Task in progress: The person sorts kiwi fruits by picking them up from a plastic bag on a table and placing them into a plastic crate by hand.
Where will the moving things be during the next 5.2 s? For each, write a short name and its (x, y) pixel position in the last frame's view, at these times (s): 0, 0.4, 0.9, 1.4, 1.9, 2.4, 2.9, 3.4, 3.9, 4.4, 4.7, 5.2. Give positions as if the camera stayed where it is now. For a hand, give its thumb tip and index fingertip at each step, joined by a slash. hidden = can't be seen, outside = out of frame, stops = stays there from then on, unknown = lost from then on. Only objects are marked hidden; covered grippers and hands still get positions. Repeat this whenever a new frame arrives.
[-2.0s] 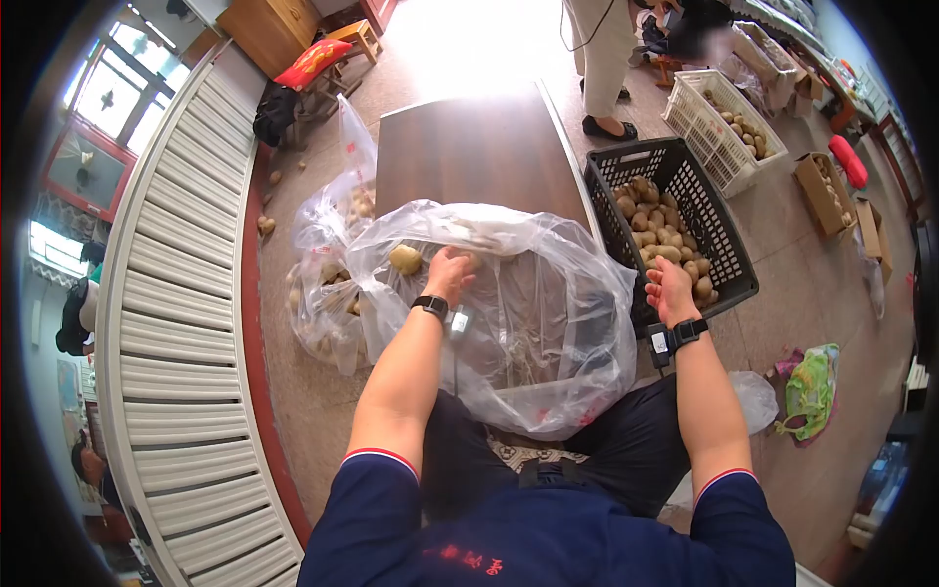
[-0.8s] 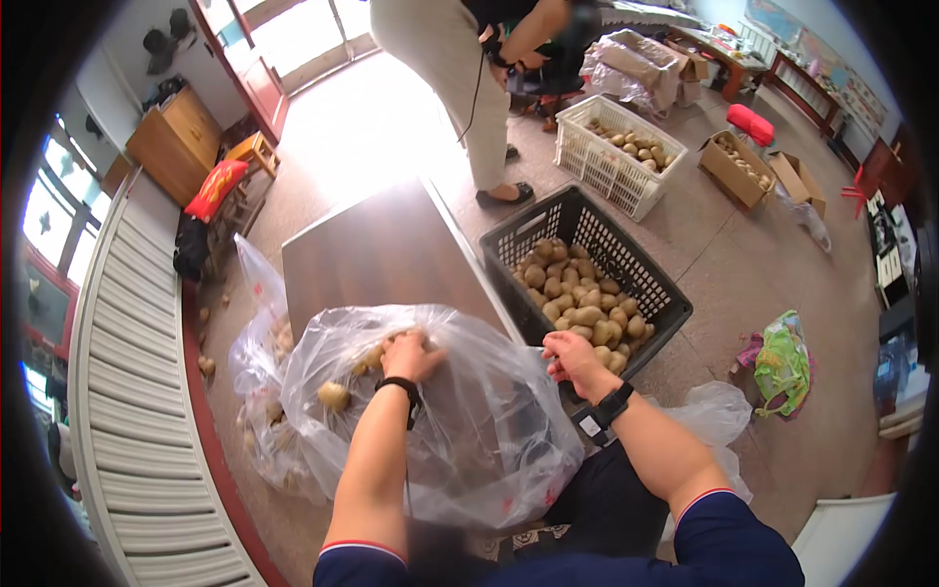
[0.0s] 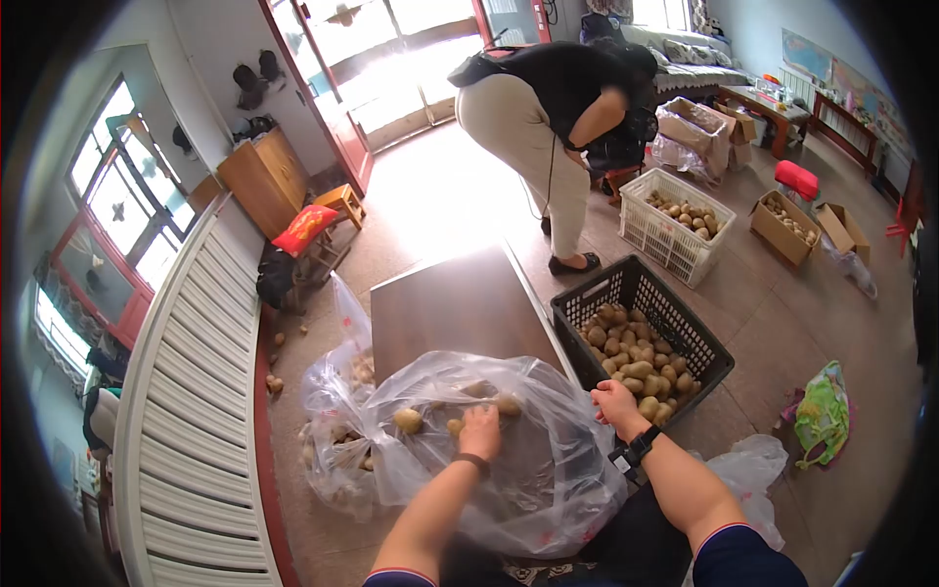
brown kiwi: hidden (516, 430) (545, 431) (558, 419) (631, 382) (634, 386) hidden hidden hidden hidden hidden hidden
brown kiwi: hidden (474, 426) (474, 426) (474, 426) (478, 430) (482, 433) (486, 436) (492, 440) (514, 438) (540, 434) (558, 431) (638, 389)
brown kiwi: hidden (498, 471) (498, 471) (498, 471) (498, 471) (498, 471) (498, 471) (498, 471) (498, 471) (498, 471) (498, 471) (482, 460)
left hand: (494, 424)/(492, 411) (527, 429)/(522, 423) (544, 438)/(538, 422) (547, 436)/(546, 424) (485, 423)/(482, 417) (493, 432)/(489, 416) (484, 438)/(469, 427) (495, 446)/(483, 428) (514, 455)/(508, 436) (555, 443)/(562, 435) (545, 436)/(546, 428) (480, 438)/(466, 426)
right hand: (593, 392)/(596, 388) (554, 444)/(553, 418) (546, 451)/(554, 420) (556, 431)/(564, 411) (634, 371)/(627, 379) (652, 378)/(645, 390) (634, 381)/(632, 388) (622, 386)/(622, 391) (608, 392)/(615, 384) (551, 460)/(542, 435) (555, 442)/(555, 419) (638, 374)/(630, 387)

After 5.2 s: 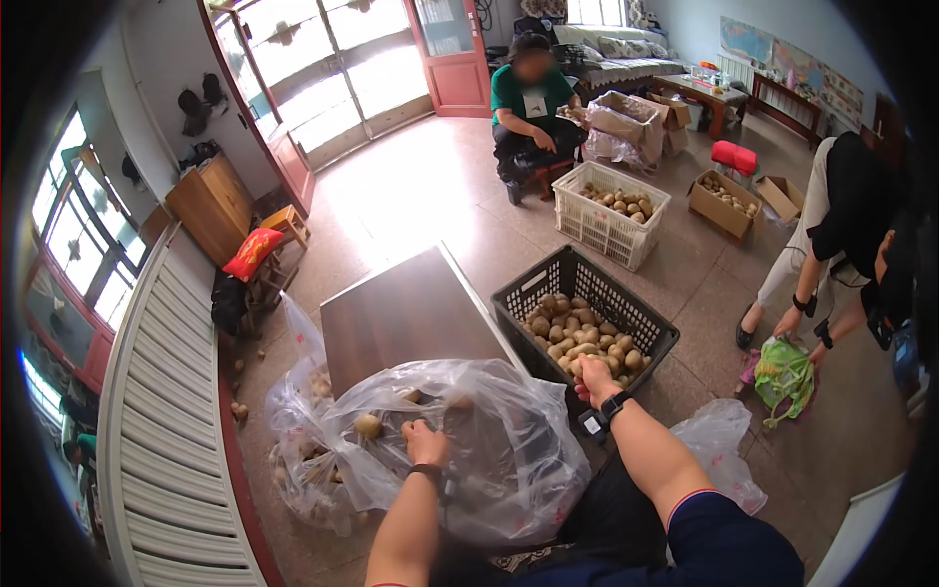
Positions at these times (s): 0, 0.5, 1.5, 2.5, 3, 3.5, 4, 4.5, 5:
large pale kiwi: (367, 426) (367, 426) (367, 426) (367, 426) (367, 426) (368, 423) (373, 425) (394, 424) (414, 427)
brown kiwi: (425, 437) (424, 439) (503, 433) (545, 372) (545, 392) (546, 381) hidden hidden hidden
left hand: (438, 433)/(423, 424) (441, 443)/(428, 434) (501, 426)/(511, 428) (427, 415)/(436, 414) (381, 442)/(383, 437) (370, 425)/(370, 424) (377, 426)/(363, 417) (403, 430)/(384, 420) (417, 416)/(415, 416)
right hand: (580, 353)/(575, 367) (589, 364)/(585, 375) (501, 447)/(497, 420) (549, 366)/(543, 370) (586, 354)/(580, 373) (582, 381)/(584, 371) (590, 372)/(596, 360) (591, 371)/(597, 360) (559, 366)/(567, 350)

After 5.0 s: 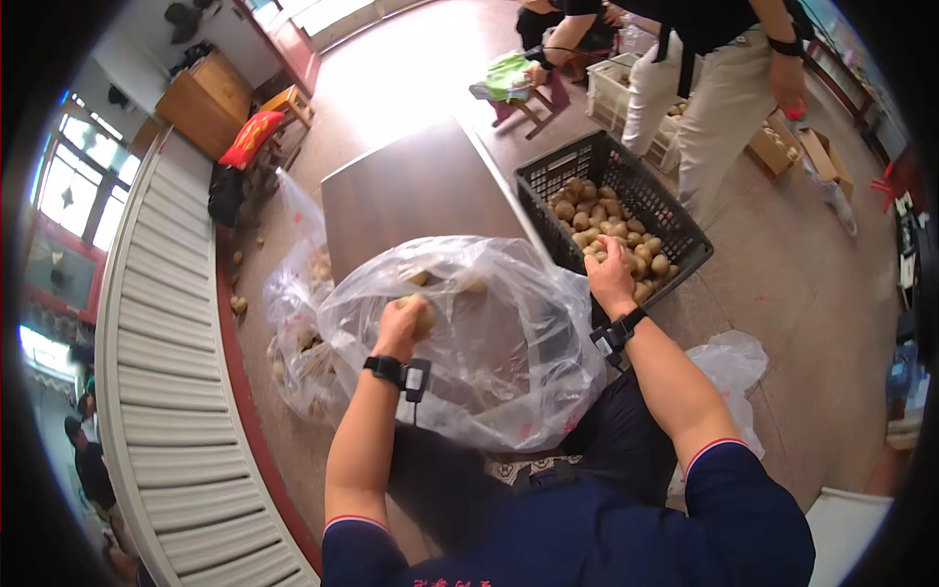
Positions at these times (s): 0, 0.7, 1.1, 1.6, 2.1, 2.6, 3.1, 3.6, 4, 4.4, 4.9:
large pale kiwi: (420, 314) (522, 313) (592, 253) (617, 252) (601, 247) stops
round brown kiwi: (474, 285) (474, 285) (474, 285) (474, 285) (474, 285) (474, 285) (475, 280) (483, 294) (508, 301) (525, 291) (612, 267)
left hand: (424, 302)/(422, 302) (518, 325)/(514, 314) (475, 306)/(472, 303) (470, 305)/(468, 305) (450, 302)/(449, 299) (466, 283)/(466, 268) (479, 281)/(468, 270) (494, 302)/(478, 299) (517, 297)/(516, 301) (484, 298)/(485, 298) (417, 314)/(405, 303)
right hand: (591, 258)/(600, 241) (513, 332)/(520, 299) (592, 239)/(590, 247) (600, 262)/(619, 249) (595, 248)/(606, 232) (529, 324)/(528, 306) (523, 337)/(525, 322) (518, 328)/(518, 305) (511, 324)/(518, 286) (523, 308)/(529, 285) (622, 231)/(613, 251)

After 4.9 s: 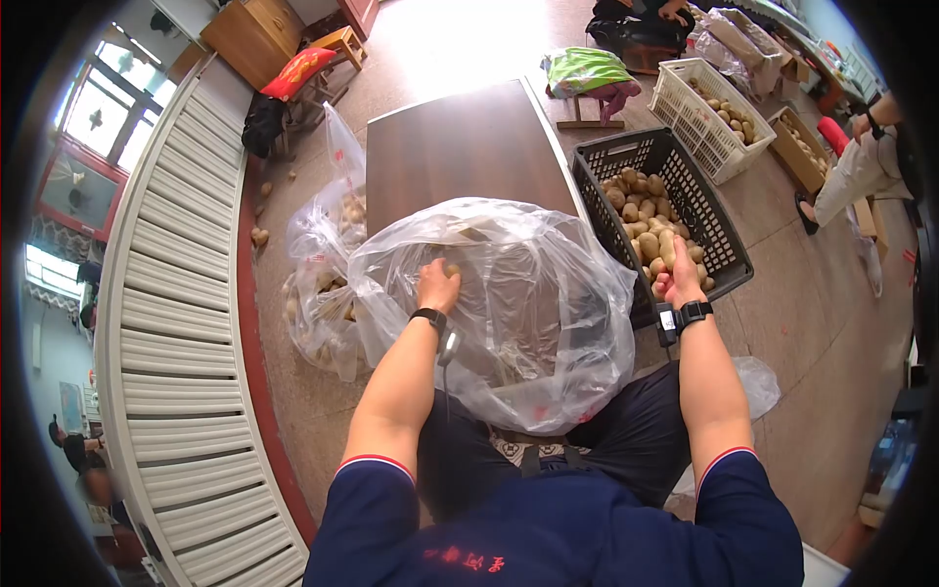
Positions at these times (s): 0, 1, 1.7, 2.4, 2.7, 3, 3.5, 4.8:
small brown kiwi: (449, 271) (561, 297) (647, 249) hidden hidden hidden hidden hidden
brown kiwi: hidden hidden hidden hidden (438, 231) (438, 231) hidden (544, 285)
left hand: (453, 274)/(441, 260) (562, 281)/(563, 285) (503, 259)/(502, 259) (478, 224)/(469, 219) (486, 209)/(483, 205) (497, 227)/(483, 222) (457, 231)/(444, 231) (560, 301)/(561, 298)
right hand: (678, 233)/(665, 251) (559, 310)/(555, 281) (640, 243)/(639, 246) (614, 249)/(624, 238) (601, 255)/(611, 241) (600, 256)/(609, 242) (594, 266)/(607, 249) (564, 316)/(562, 273)

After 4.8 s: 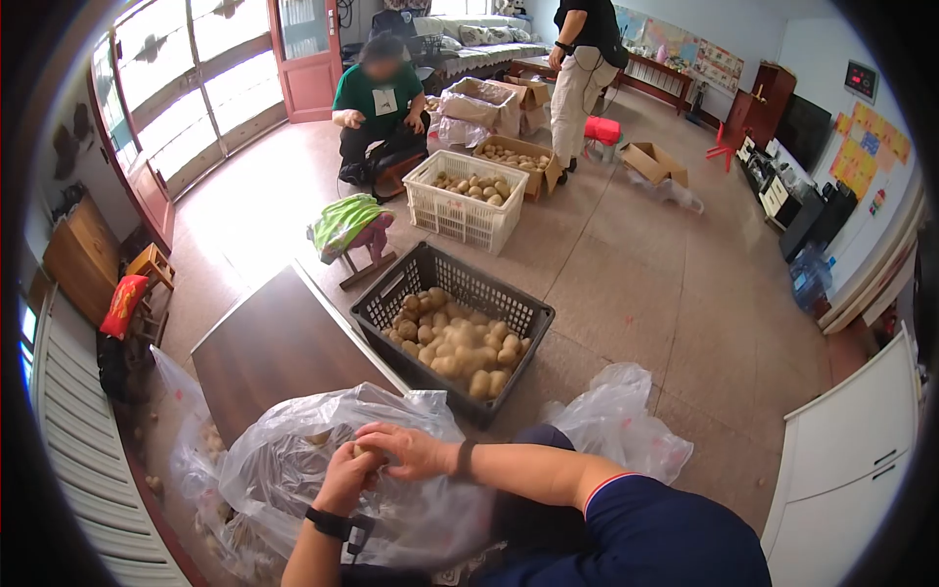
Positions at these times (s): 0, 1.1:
brown kiwi: (361, 449) (468, 364)
left hand: (377, 455)/(378, 452) (317, 456)/(306, 449)
right hand: (384, 466)/(359, 438) (469, 347)/(471, 361)

